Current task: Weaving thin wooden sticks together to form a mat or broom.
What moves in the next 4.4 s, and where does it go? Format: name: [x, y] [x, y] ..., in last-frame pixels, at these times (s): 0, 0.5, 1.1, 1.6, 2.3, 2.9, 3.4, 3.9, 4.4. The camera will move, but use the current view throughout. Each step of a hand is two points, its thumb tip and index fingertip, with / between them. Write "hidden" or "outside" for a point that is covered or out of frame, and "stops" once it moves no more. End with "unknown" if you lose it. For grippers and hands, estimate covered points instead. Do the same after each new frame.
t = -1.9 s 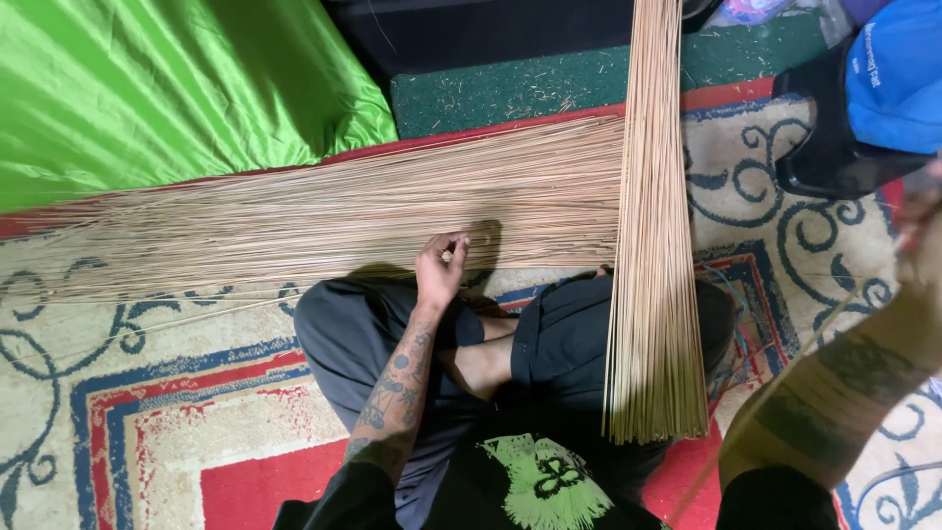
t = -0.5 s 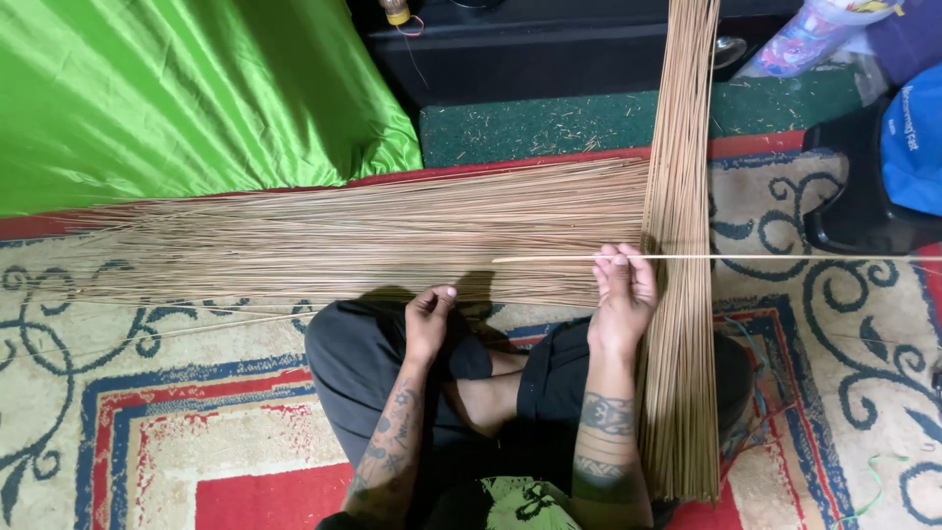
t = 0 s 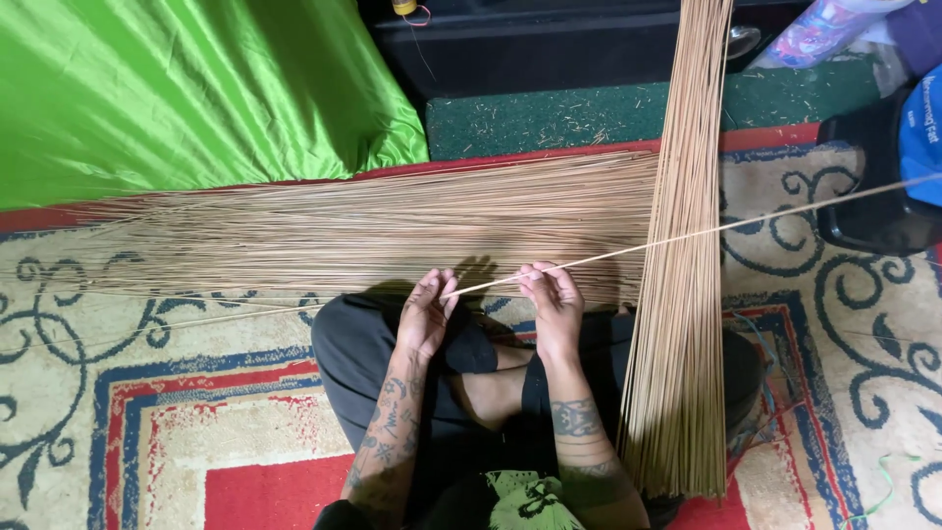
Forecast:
thin wooden stick: [721, 228] [710, 270] [704, 266] [703, 267] [708, 267] [708, 277] [709, 266] [713, 275] [722, 200]
left hand: [434, 280]/[435, 270] [437, 279]/[440, 271] [426, 274]/[431, 269] [426, 276]/[429, 264] [436, 279]/[439, 271] [434, 279]/[435, 270] [440, 279]/[439, 271] [442, 279]/[444, 276] [487, 369]/[491, 364]
right hand: [533, 272]/[536, 262] [535, 274]/[537, 268] [568, 271]/[566, 262] [568, 272]/[568, 261] [582, 268]/[586, 270] [580, 270]/[582, 265] [581, 269]/[580, 263] [585, 270]/[586, 274] [614, 266]/[611, 266]

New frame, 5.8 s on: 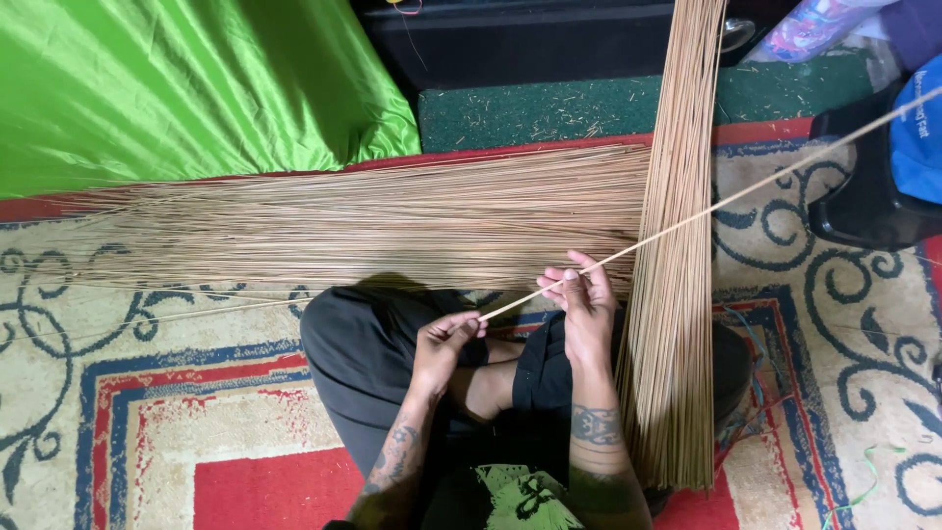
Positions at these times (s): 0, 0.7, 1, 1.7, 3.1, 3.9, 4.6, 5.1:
thin wooden stick: [714, 208] [671, 199] [669, 211] hidden hidden hidden hidden hidden
small bundle of thin wooden sticks: [676, 243] [676, 243] [674, 244] [636, 233] [653, 243] [692, 249] [680, 251] [677, 226]
left hand: [475, 326]/[478, 313] [541, 416]/[540, 413] [606, 374]/[596, 357] [665, 310]/[615, 280] [676, 388]/[652, 362] [682, 368]/[657, 334] [660, 366]/[628, 321] [554, 292]/[543, 274]
right hand: [573, 271]/[575, 253] [622, 273]/[638, 250] [639, 281]/[654, 263] [686, 289]/[627, 275] [622, 261]/[627, 253] [669, 276]/[684, 269] [670, 270]/[696, 265] [541, 195]/[562, 168]

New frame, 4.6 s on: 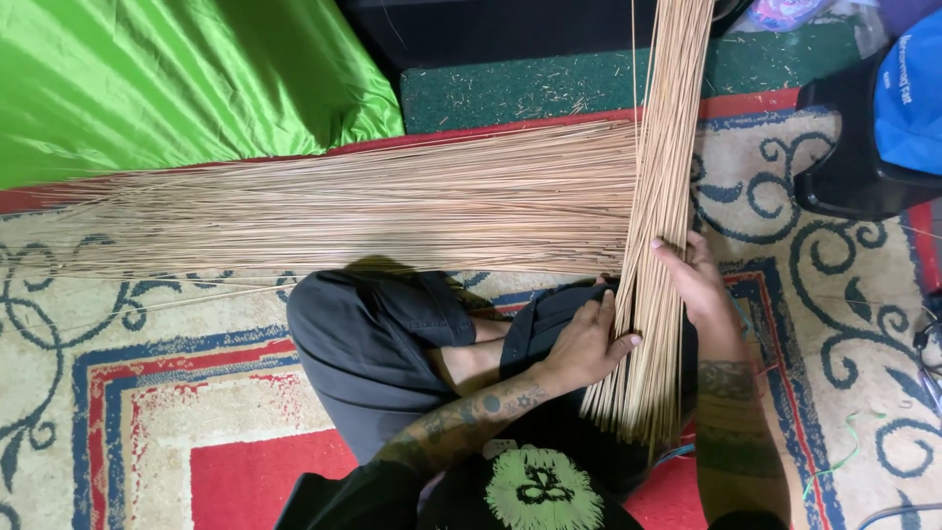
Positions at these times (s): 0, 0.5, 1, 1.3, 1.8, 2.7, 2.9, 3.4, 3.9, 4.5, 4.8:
small bundle of thin wooden sticks: [659, 221] [659, 199] stops
thin wooden stick: hidden hidden hidden [329, 268] [358, 263] [457, 260] [589, 236] [631, 226] [620, 260] [604, 259] [591, 256]
left hand: [640, 334]/[609, 293] [538, 267]/[526, 251] [452, 243]/[447, 238] [415, 221]/[416, 215] [485, 255]/[483, 256] [490, 262]/[481, 261] [466, 244]/[457, 239] [487, 264]/[482, 256] [405, 243]/[404, 234] [316, 246]/[319, 234] [318, 252]/[315, 242]
right hand: [650, 241]/[676, 235] [520, 168]/[541, 141] [486, 262]/[485, 268] [464, 266]/[465, 263] [490, 259]/[501, 236] [489, 252]/[478, 246] [576, 228]/[558, 219] [507, 248]/[501, 239] [616, 250]/[613, 241] [650, 250]/[646, 243] [643, 245]/[638, 238]

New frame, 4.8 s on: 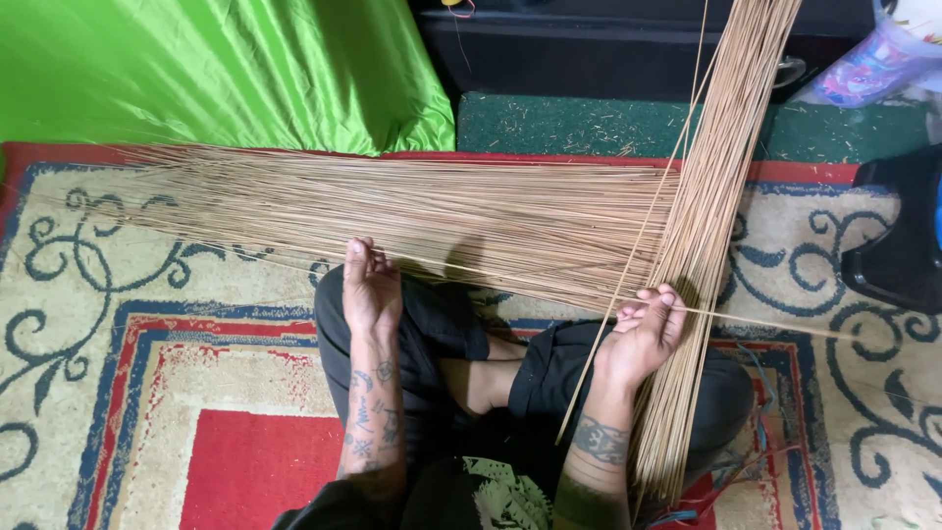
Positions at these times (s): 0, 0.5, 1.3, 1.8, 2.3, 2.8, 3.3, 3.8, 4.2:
thin wooden stick: [618, 297] [632, 296] [632, 292] [618, 291] [618, 297] [633, 299] [632, 301] [617, 301] [589, 298]
left hand: [355, 246]/[355, 237] [382, 245]/[384, 236] [494, 272]/[500, 264] [495, 275]/[502, 264] [478, 267]/[486, 258] [474, 267]/[484, 259] [488, 270]/[496, 260] [502, 273]/[510, 260] [467, 264]/[478, 259]
right hand: [673, 295]/[669, 287] [627, 285]/[628, 272] [594, 284]/[597, 267] [586, 284]/[588, 270] [608, 284]/[608, 270] [597, 286]/[596, 270] [597, 286]/[589, 273] stops

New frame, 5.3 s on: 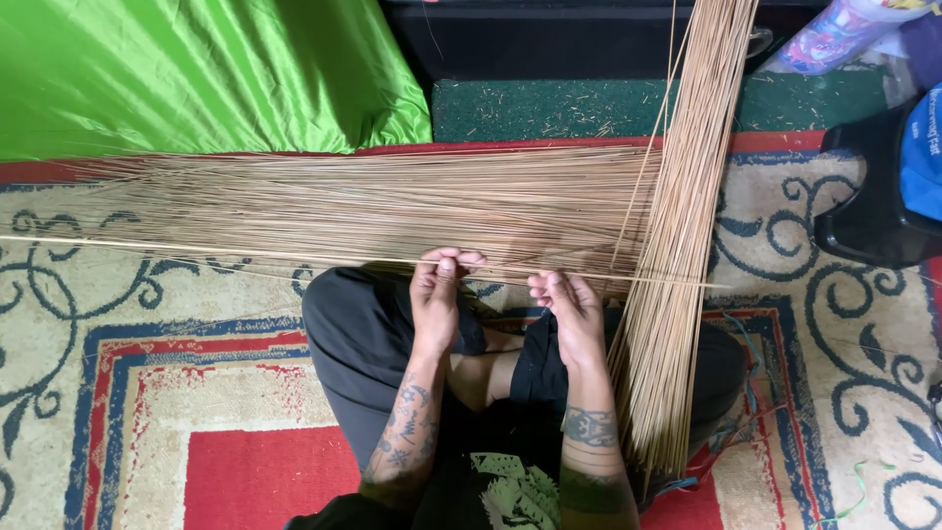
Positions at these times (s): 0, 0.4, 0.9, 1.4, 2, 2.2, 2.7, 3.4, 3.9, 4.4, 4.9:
thin wooden stick: [375, 261] [265, 278] [306, 127] [725, 156] [694, 265] [696, 277] [678, 282] [649, 284] [642, 278] [635, 280] [606, 278]
left hand: [445, 258]/[455, 249] [341, 272]/[349, 255] [452, 267]/[427, 228] [526, 304]/[528, 303] [434, 264]/[441, 260] [426, 261]/[436, 257] [395, 261]/[405, 254] [418, 259]/[421, 246] [426, 263]/[429, 245] [445, 264]/[448, 249] [385, 260]/[390, 247]
right hand: [552, 273]/[543, 272] [538, 268]/[532, 246] [500, 272]/[496, 260] [576, 262]/[577, 254] [567, 267]/[568, 259] [561, 271]/[566, 265] [557, 273]/[555, 260] [572, 269]/[565, 254] [579, 268]/[571, 251] [559, 270]/[555, 258] [637, 270]/[641, 250]

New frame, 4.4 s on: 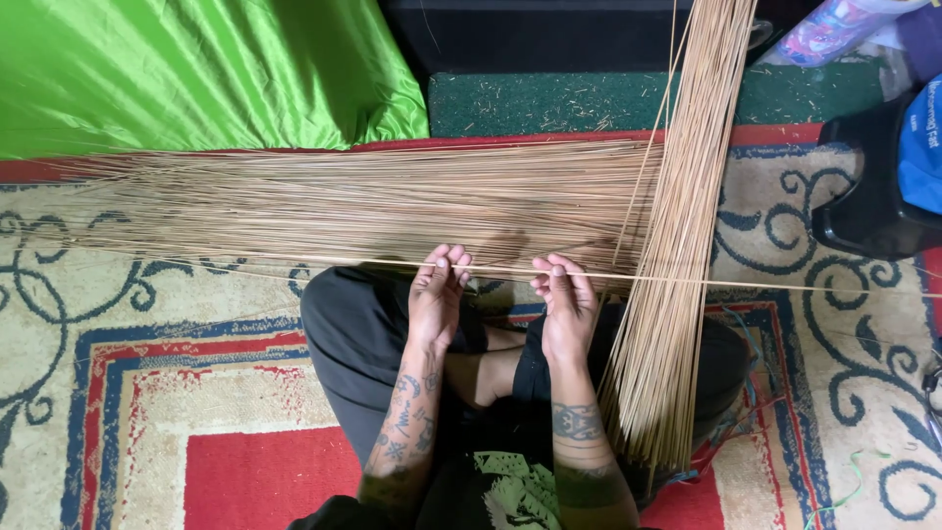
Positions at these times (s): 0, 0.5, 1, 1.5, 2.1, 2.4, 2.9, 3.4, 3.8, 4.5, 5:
thin wooden stick: [633, 277] [604, 274] [618, 276] [596, 269] [573, 276] [538, 266] [543, 273] [528, 273] [514, 272] [568, 270] [596, 284]
left hand: [442, 260]/[445, 245] [381, 257]/[386, 243] [418, 256]/[423, 243] [416, 257]/[421, 244] [447, 257]/[454, 245] [422, 256]/[431, 247] [418, 256]/[418, 249] [412, 257]/[412, 250] [469, 264]/[475, 261] [421, 257]/[432, 251] [405, 253]/[414, 244]
right hand: [558, 267]/[554, 254] [635, 267]/[639, 246] [594, 264]/[591, 250] [588, 264]/[583, 250] [583, 268]/[577, 267] [621, 260]/[621, 249] [609, 262]/[607, 248] [661, 269]/[672, 254] [523, 273]/[516, 265] [578, 265]/[572, 252] [559, 271]/[557, 256]

